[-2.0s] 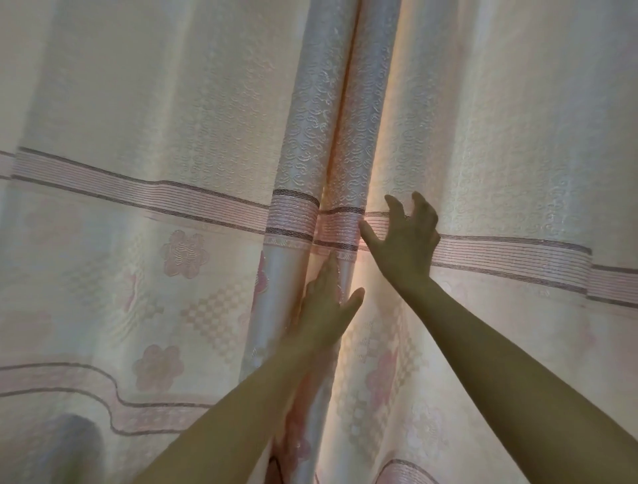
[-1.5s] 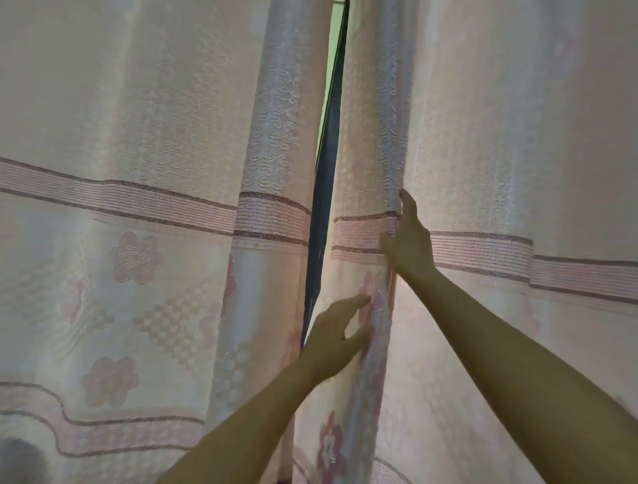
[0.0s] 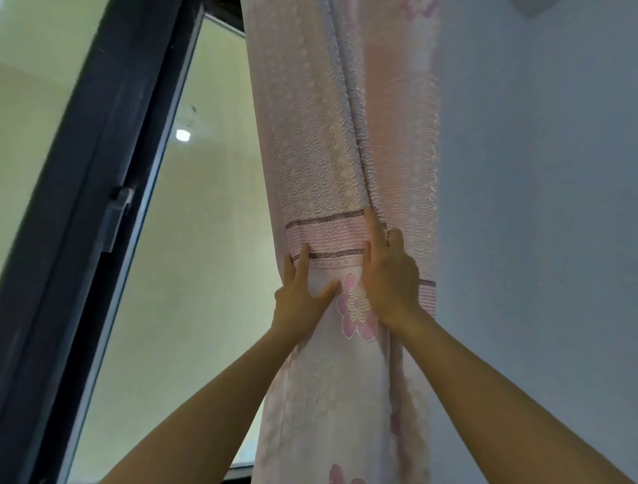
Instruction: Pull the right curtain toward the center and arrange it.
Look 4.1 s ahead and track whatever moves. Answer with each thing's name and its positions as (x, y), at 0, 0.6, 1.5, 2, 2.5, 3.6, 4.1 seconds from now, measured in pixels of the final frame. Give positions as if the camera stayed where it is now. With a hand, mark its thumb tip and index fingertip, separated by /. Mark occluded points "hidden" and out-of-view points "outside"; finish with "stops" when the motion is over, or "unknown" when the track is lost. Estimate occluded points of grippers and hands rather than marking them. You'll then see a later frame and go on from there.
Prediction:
pink floral curtain: (349, 239) (422, 256) (470, 267) (460, 260) (488, 268) (489, 290) (470, 292)
left hand: (344, 275)/(305, 241) (425, 301)/(398, 271) (485, 252)/(448, 226) (480, 258)/(442, 228) (502, 256)/(468, 229) (501, 274)/(488, 260) (477, 280)/(477, 289)
right hand: (365, 258)/(366, 211) (454, 262)/(455, 230) (487, 279)/(483, 266) (492, 231)/(497, 249) (553, 232)/(541, 247) (521, 246)/(523, 218) (466, 226)/(482, 208)

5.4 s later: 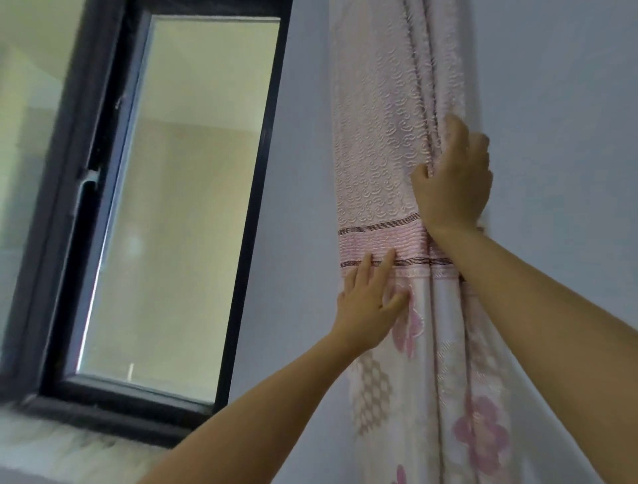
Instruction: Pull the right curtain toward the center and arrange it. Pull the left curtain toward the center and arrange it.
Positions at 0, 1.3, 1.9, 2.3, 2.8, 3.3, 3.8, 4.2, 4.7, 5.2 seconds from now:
left hand: (406, 284)/(392, 247) outside outside outside outside outside outside outside outside outside
right hand: (430, 159)/(452, 112) outside outside outside outside outside outside outside outside outside

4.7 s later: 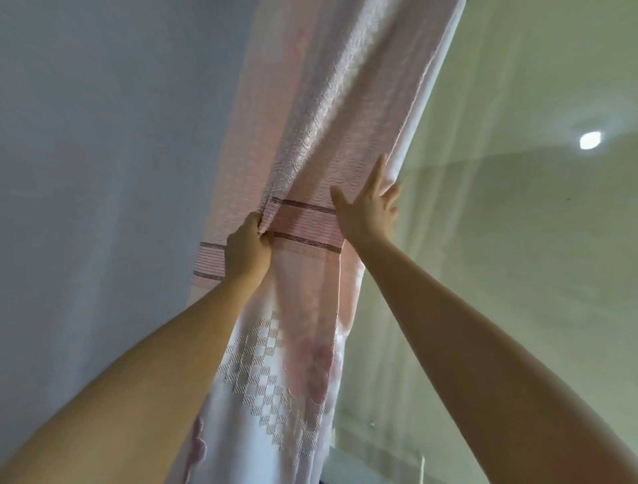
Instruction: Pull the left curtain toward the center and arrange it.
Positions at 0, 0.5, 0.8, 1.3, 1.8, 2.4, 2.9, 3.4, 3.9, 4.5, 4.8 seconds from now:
pink floral curtain: (294, 239) (259, 221) (249, 218) (217, 222) (187, 211) (165, 222) (183, 239) (204, 256) (210, 285) (178, 276) (154, 274)
left hand: (265, 231)/(264, 219) (232, 218)/(228, 210) (222, 218)/(218, 212) (179, 222)/(177, 216) (156, 222)/(161, 215) (130, 222)/(133, 216) (165, 240)/(163, 228) (186, 265)/(199, 255) (195, 316)/(190, 281) (153, 297)/(151, 300) (134, 282)/(130, 289)
right hand: (334, 185)/(383, 155) (316, 196)/(340, 165) (296, 204)/(312, 176) (235, 190)/(252, 162) (202, 192)/(217, 166) (171, 208)/(182, 178) (213, 218)/(231, 197) (229, 238)/(253, 216) (238, 288)/(264, 269) (190, 304)/(215, 282) (152, 303)/(180, 281)

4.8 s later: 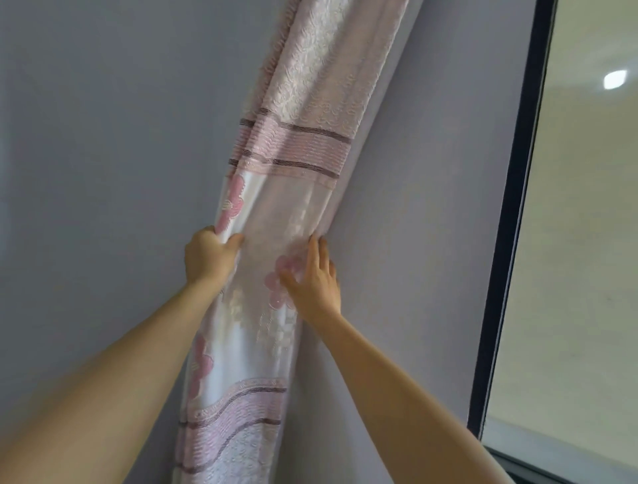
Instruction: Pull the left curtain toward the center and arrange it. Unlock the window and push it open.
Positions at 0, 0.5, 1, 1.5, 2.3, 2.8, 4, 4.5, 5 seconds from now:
pink floral curtain: (274, 220) (360, 295) (425, 339) (474, 350) hidden hidden hidden hidden hidden
left hand: (240, 231)/(227, 242) (334, 288)/(314, 286) (391, 332)/(418, 304) outside unknown
right hand: (282, 265)/(314, 230) (378, 304)/(414, 271) (457, 367)/(499, 319) outside unknown

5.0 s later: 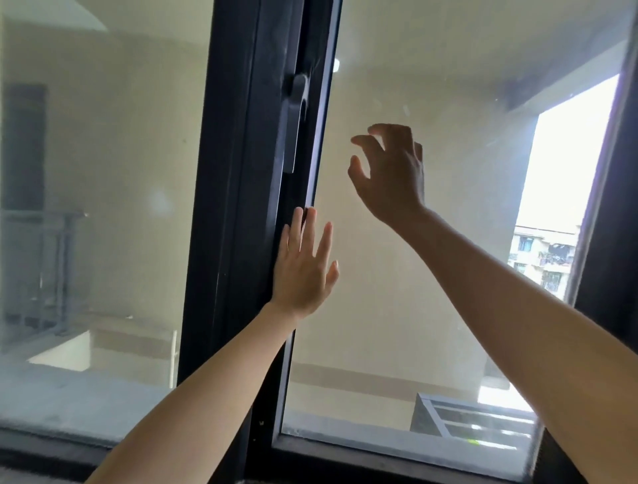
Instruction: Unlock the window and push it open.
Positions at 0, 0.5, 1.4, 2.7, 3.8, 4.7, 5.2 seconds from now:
black-framed window sash: (439, 230) (439, 230) (439, 230) (432, 259) (460, 325) (438, 315) (432, 283)
dark window handle: (295, 122) (295, 122) (326, 89) hidden hidden hidden hidden
left hand: (331, 261)/(324, 223) (332, 266)/(319, 217) (327, 262)/(322, 217) (356, 350)/(329, 314) (367, 346)/(336, 310) (349, 325)/(340, 295) (357, 308)/(350, 282)
right hand: (356, 155)/(359, 141) (293, 116)/(284, 123) (339, 102)/(331, 108) (418, 325)/(421, 289) (418, 330)/(419, 290) (410, 313)/(411, 280) (403, 303)/(407, 274)

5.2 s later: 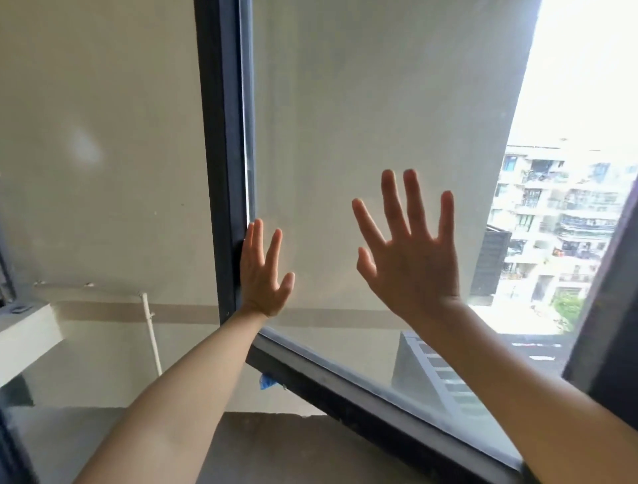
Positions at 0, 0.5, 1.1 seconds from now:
left hand: (291, 258)/(278, 216) (316, 243)/(308, 207) (322, 240)/(308, 211)
right hand: (362, 241)/(365, 189) (376, 246)/(381, 196) (372, 251)/(378, 199)

